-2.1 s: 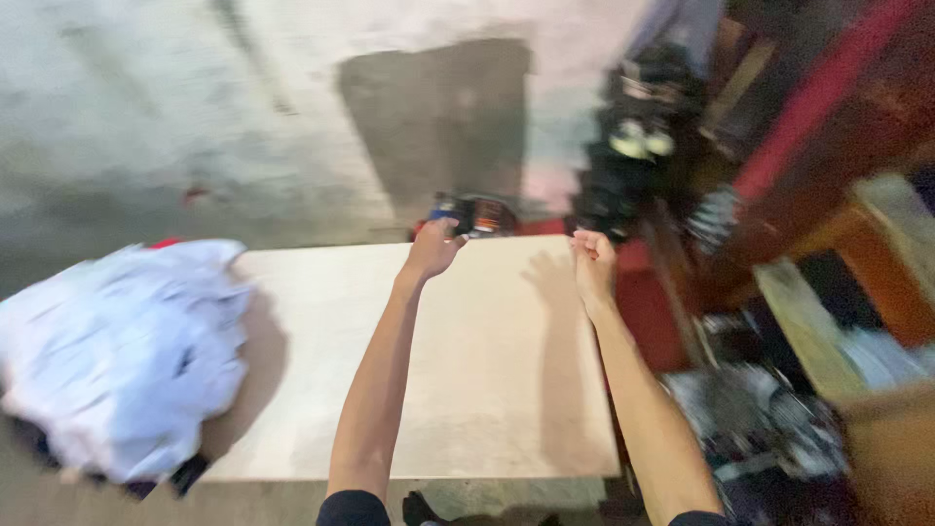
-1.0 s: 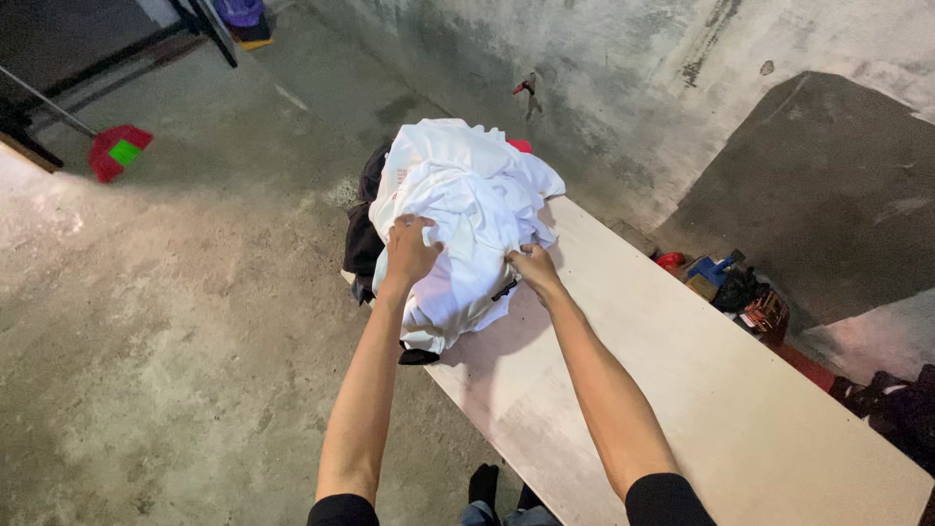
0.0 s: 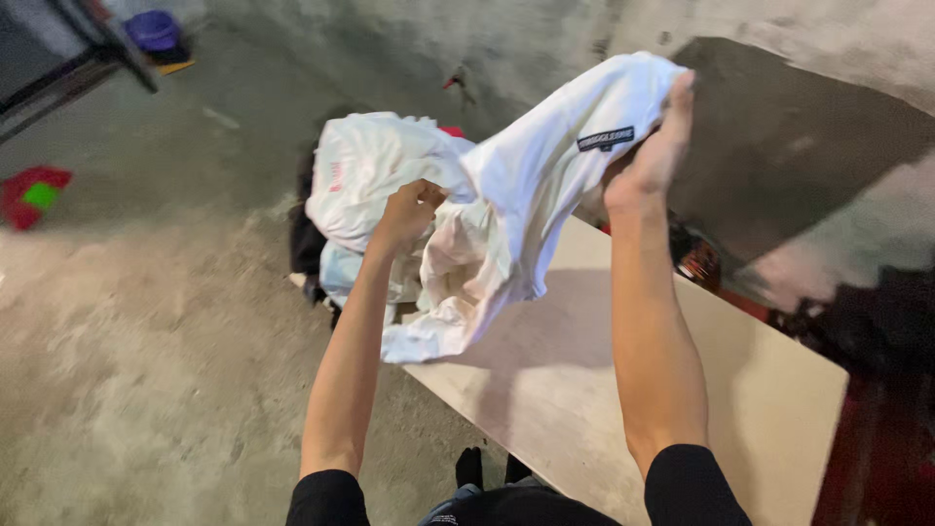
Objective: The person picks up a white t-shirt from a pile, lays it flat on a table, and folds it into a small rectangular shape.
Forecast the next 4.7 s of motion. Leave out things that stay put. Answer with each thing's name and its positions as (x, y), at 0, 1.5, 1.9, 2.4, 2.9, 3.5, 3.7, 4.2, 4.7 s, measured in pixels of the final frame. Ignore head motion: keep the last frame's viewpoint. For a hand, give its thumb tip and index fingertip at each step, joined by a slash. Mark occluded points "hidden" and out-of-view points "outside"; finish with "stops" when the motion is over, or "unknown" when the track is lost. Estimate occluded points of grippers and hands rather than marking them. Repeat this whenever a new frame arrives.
white long-sleeved hooded shirt: (511, 212) (814, 311) (756, 253) (640, 274) (637, 288) (623, 284) (618, 273) (637, 275) (692, 281)
left hand: (439, 199)/(437, 197) (910, 233)/outside (788, 177)/(800, 92) (603, 222)/(579, 222) (646, 246)/(641, 218) (636, 215)/(644, 200) (610, 199)/(618, 178) (593, 216)/(584, 201) (580, 225)/(582, 214)
right hand: (686, 80)/(649, 66) (791, 353)/(801, 338) (771, 278)/(789, 256) (693, 238)/(696, 227) (684, 245)/(663, 221) (633, 311)/(668, 302) (647, 311)/(694, 313) (784, 327)/(797, 306) (885, 302)/(911, 279)

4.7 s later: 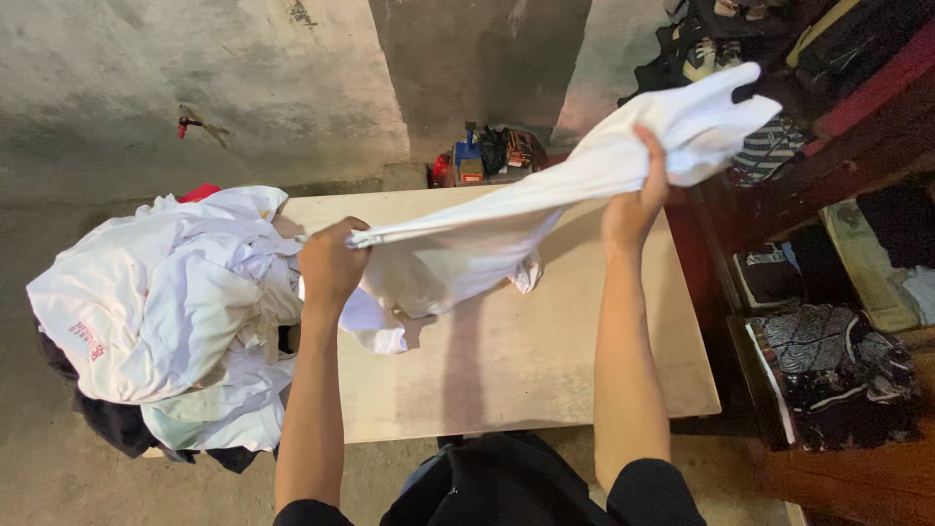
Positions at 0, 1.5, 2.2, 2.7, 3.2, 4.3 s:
white long-sleeved hooded shirt: (489, 234) (466, 283) (465, 106) (486, 179) (507, 137) (505, 221)
left hand: (372, 240)/(367, 230) (429, 307)/(430, 283) (312, 115)/(308, 93) (332, 193)/(337, 186) (349, 137)/(366, 145) (347, 266)/(356, 257)
right hand: (631, 158)/(636, 129) (506, 274)/(506, 263) (617, 94)/(627, 66) (641, 169)/(637, 150) (681, 78)/(660, 79) (656, 228)/(653, 226)

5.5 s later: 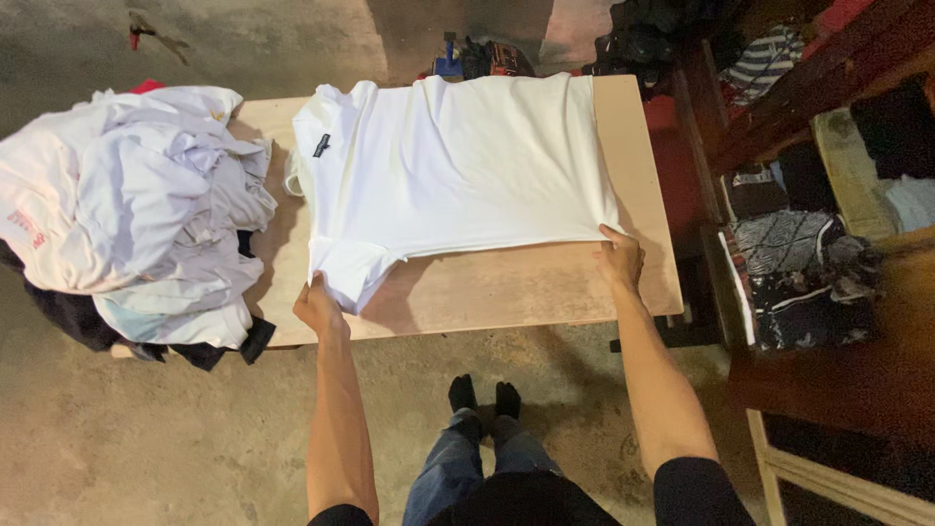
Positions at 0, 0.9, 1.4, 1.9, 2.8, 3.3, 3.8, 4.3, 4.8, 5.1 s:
white long-sleeved hooded shirt: (453, 168) (467, 183) (454, 185) (444, 187) (436, 181) (450, 172) (433, 166) (426, 162) (410, 154) (414, 155)
left hand: (318, 274)/(325, 271) (349, 250)/(350, 258) (347, 253)/(336, 266) (352, 306)/(340, 312) (319, 252)/(313, 251) (305, 189)/(303, 184) (291, 147)/(294, 154) (277, 139)/(277, 138) (187, 114)/(175, 96) (140, 107)/(128, 81)
right hand: (605, 239)/(602, 225) (419, 278)/(417, 270) (380, 262)/(374, 254) (366, 302)/(365, 311) (384, 231)/(382, 234) (338, 161)/(339, 159) (308, 153)/(315, 133) (306, 165)/(314, 152) (316, 154)/(314, 138) (331, 180)/(325, 161)

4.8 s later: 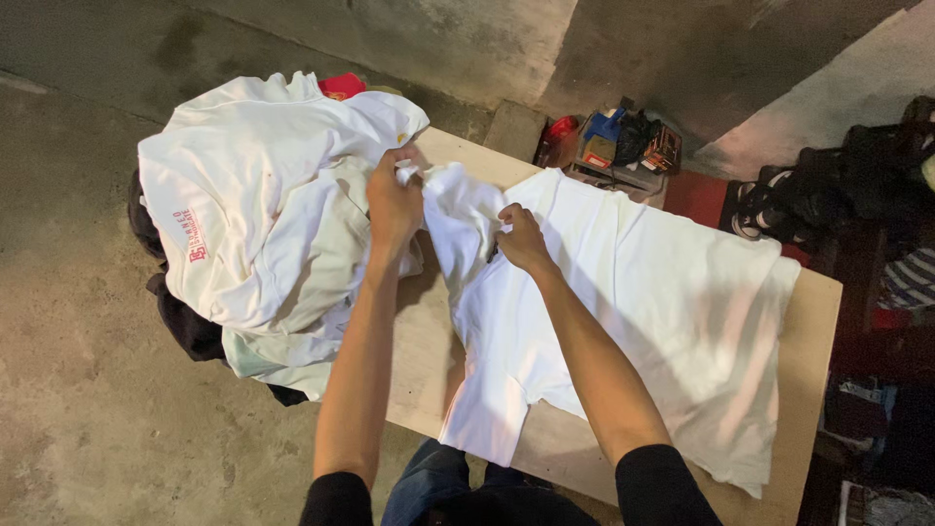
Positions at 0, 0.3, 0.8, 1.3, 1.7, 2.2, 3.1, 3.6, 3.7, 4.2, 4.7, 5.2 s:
white long-sleeved hooded shirt: (614, 310) (616, 311) (615, 314) (635, 326) (626, 329) stops
left hand: (413, 176)/(412, 153) (377, 161)/(382, 131) (366, 151)/(368, 128) (595, 228)/(591, 204) (549, 275)/(547, 263) (509, 296)/(519, 280) (553, 360)/(551, 347) (593, 382)/(597, 362) (587, 386)/(592, 365) (555, 432)/(564, 414) (538, 430)/(549, 420) (535, 435)/(522, 418)
right hand: (497, 238)/(500, 218) (491, 260)/(492, 235) (498, 239)/(500, 208) (589, 241)/(587, 220) (614, 302)/(627, 292) (581, 329)/(583, 306) (686, 430)/(690, 402) (678, 440)/(686, 410) (669, 441)/(679, 413) (629, 473)/(637, 455) (657, 474)/(658, 458) (611, 472)/(619, 446)

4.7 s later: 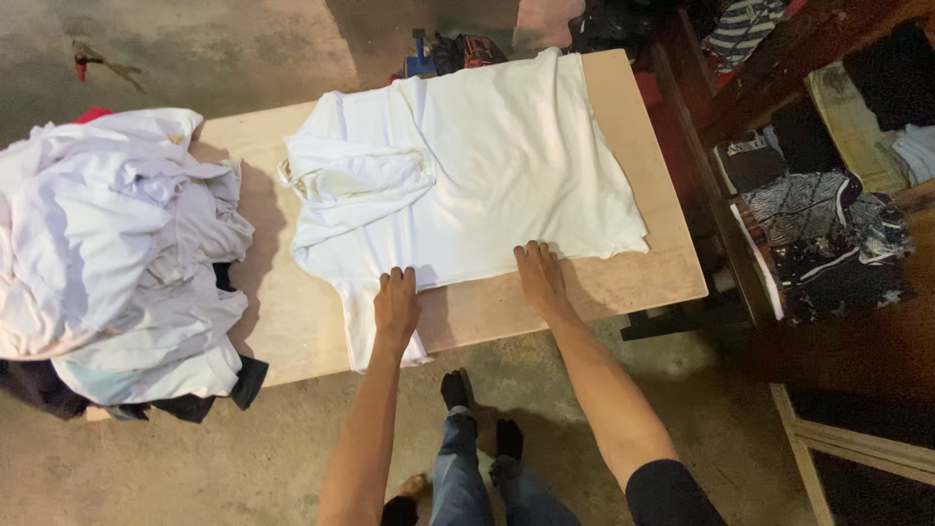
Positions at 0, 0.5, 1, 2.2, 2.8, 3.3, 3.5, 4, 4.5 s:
white long-sleeved hooded shirt: (460, 178) (460, 178) (445, 183) (447, 159) (446, 158) (442, 158) (434, 163) (430, 176) (420, 180)
left hand: (406, 292)/(410, 278) (401, 294)/(382, 288) (381, 315)/(354, 293) (329, 183)/(319, 169) (492, 200)/(496, 178) (553, 178)/(545, 172) (553, 184)/(541, 171) (542, 160)/(526, 157) (570, 158)/(552, 145)
right hand: (528, 269)/(521, 257) (479, 286)/(475, 262) (404, 269)/(397, 257) (501, 189)/(503, 183) (573, 216)/(586, 207) (607, 174)/(609, 170) (597, 153)/(600, 151) (593, 127)/(602, 134) (598, 160)/(592, 148)

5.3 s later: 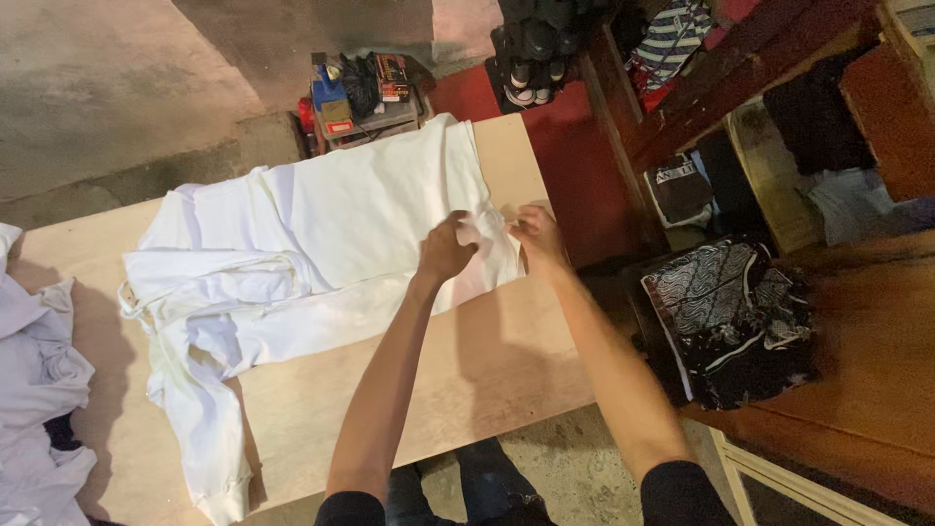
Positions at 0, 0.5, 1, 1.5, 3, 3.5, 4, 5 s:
white long-sleeved hooded shirt: (324, 256) (322, 255) (304, 251) (316, 256) (270, 274) (254, 267) (256, 271) (238, 276)
left hand: (482, 243)/(475, 218) (467, 258)/(469, 240) (410, 253)/(414, 235) (260, 306)/(263, 289) (191, 303)/(178, 291) (195, 303)/(208, 324) (187, 265)/(183, 267) (172, 296)/(186, 290)
right hand: (508, 229)/(512, 213) (511, 245)/(509, 235) (480, 246)/(482, 233) (361, 298)/(360, 277) (212, 356)/(228, 358) (191, 329)/(202, 324) (135, 405)/(168, 367) (170, 401)/(187, 369)

